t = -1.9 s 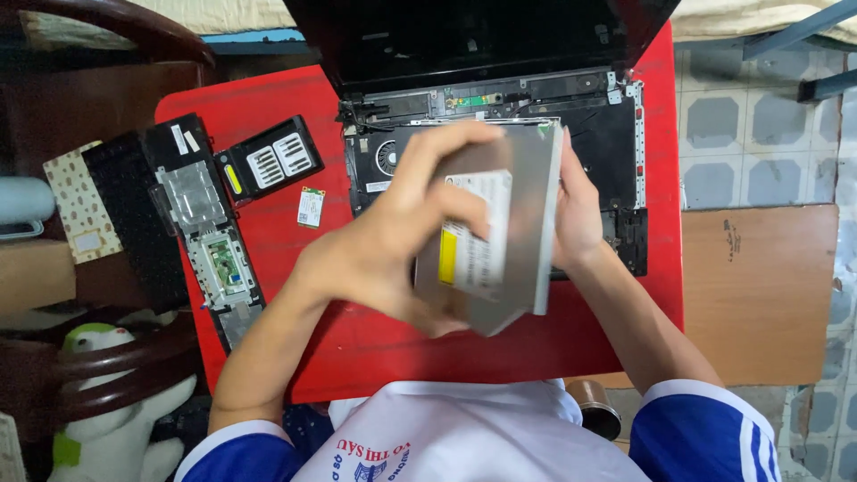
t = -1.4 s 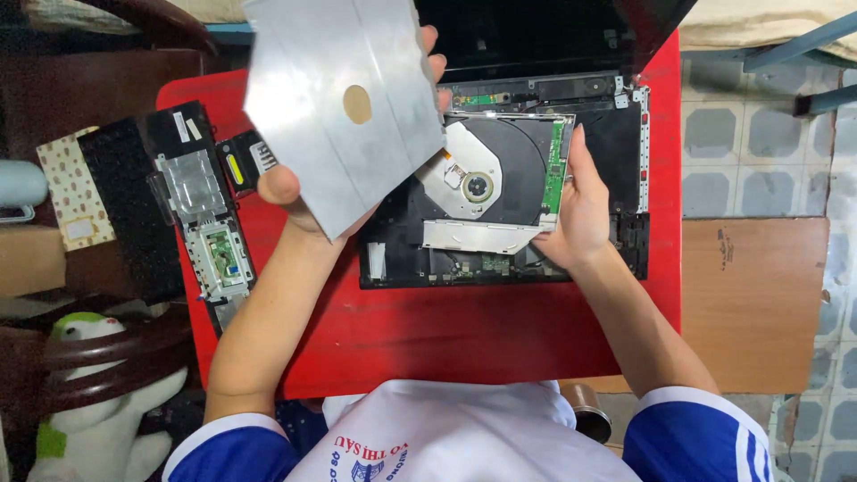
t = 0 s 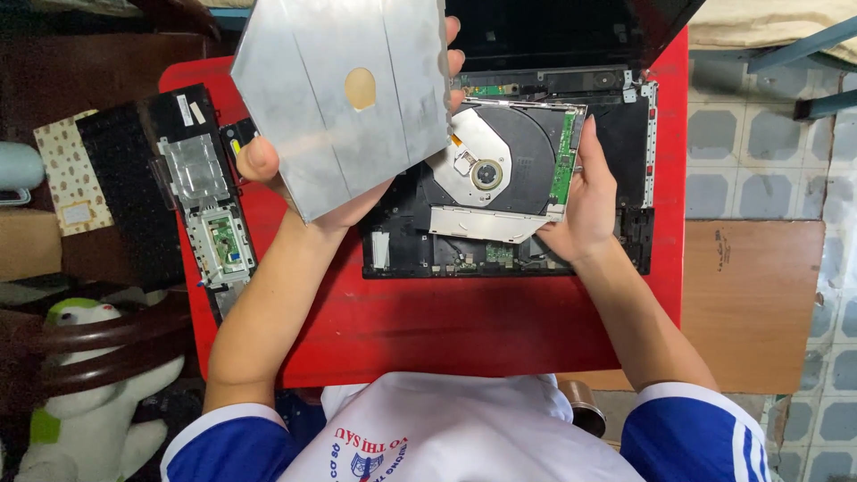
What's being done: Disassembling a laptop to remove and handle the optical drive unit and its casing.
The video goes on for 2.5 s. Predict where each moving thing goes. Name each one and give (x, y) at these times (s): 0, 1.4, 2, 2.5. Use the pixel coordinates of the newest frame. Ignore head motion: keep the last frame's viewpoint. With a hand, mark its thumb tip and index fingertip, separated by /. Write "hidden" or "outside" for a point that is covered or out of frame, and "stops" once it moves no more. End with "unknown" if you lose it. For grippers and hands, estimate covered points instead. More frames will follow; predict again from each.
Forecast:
silver metal drive cover: (348, 96) (362, 132) (336, 149) (345, 157)
optical drive unit: (506, 171) (544, 137) (519, 153) (500, 167)
left hand: (267, 154)/(397, 5) (270, 122)/(332, 85) (278, 156)/(284, 131) (308, 159)/(306, 131)
right hand: (584, 121)/(518, 108) (643, 99)/(584, 68) (612, 110)/(556, 104) (588, 117)/(539, 117)

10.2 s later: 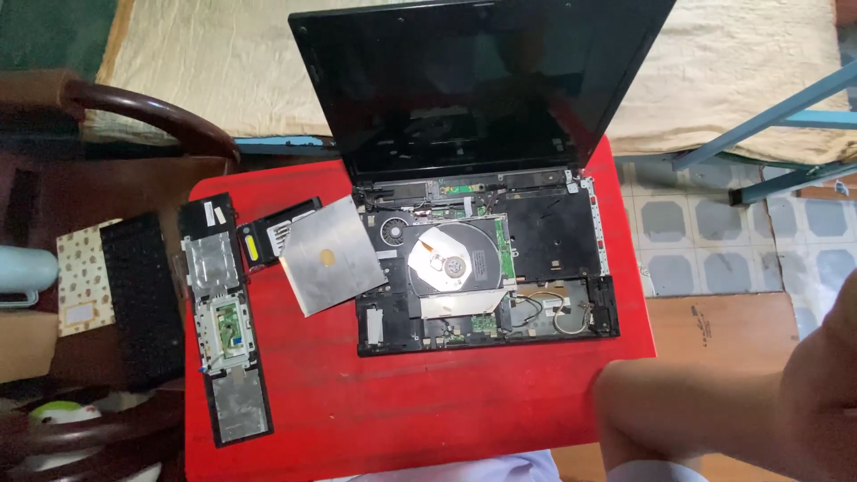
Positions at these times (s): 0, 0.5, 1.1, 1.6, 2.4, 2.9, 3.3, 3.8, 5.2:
small silver screwdriver: hidden hidden (538, 218) (525, 245) (505, 252) stops

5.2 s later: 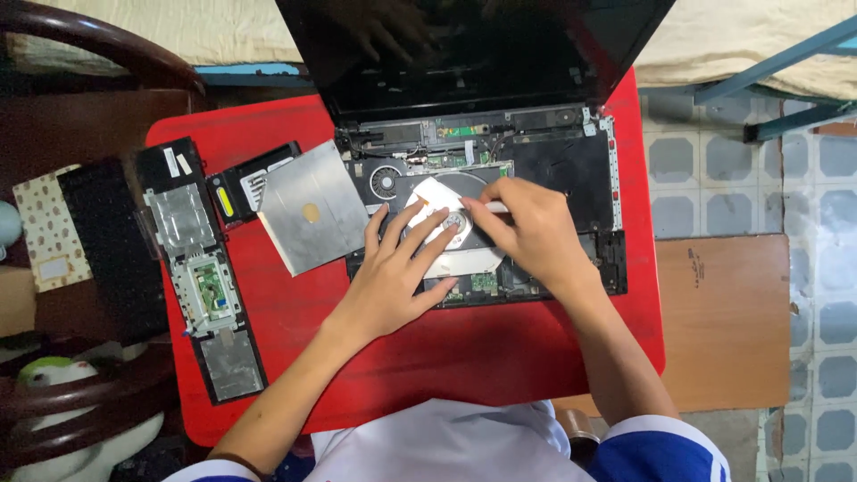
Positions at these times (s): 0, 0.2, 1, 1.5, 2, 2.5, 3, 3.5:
right hand: (467, 202)/(482, 206) (469, 202)/(473, 193) (475, 198)/(475, 181) (476, 195)/(471, 184) (476, 198)/(473, 185) (475, 197)/(473, 187) (462, 198)/(459, 196) (471, 212)/(442, 191)

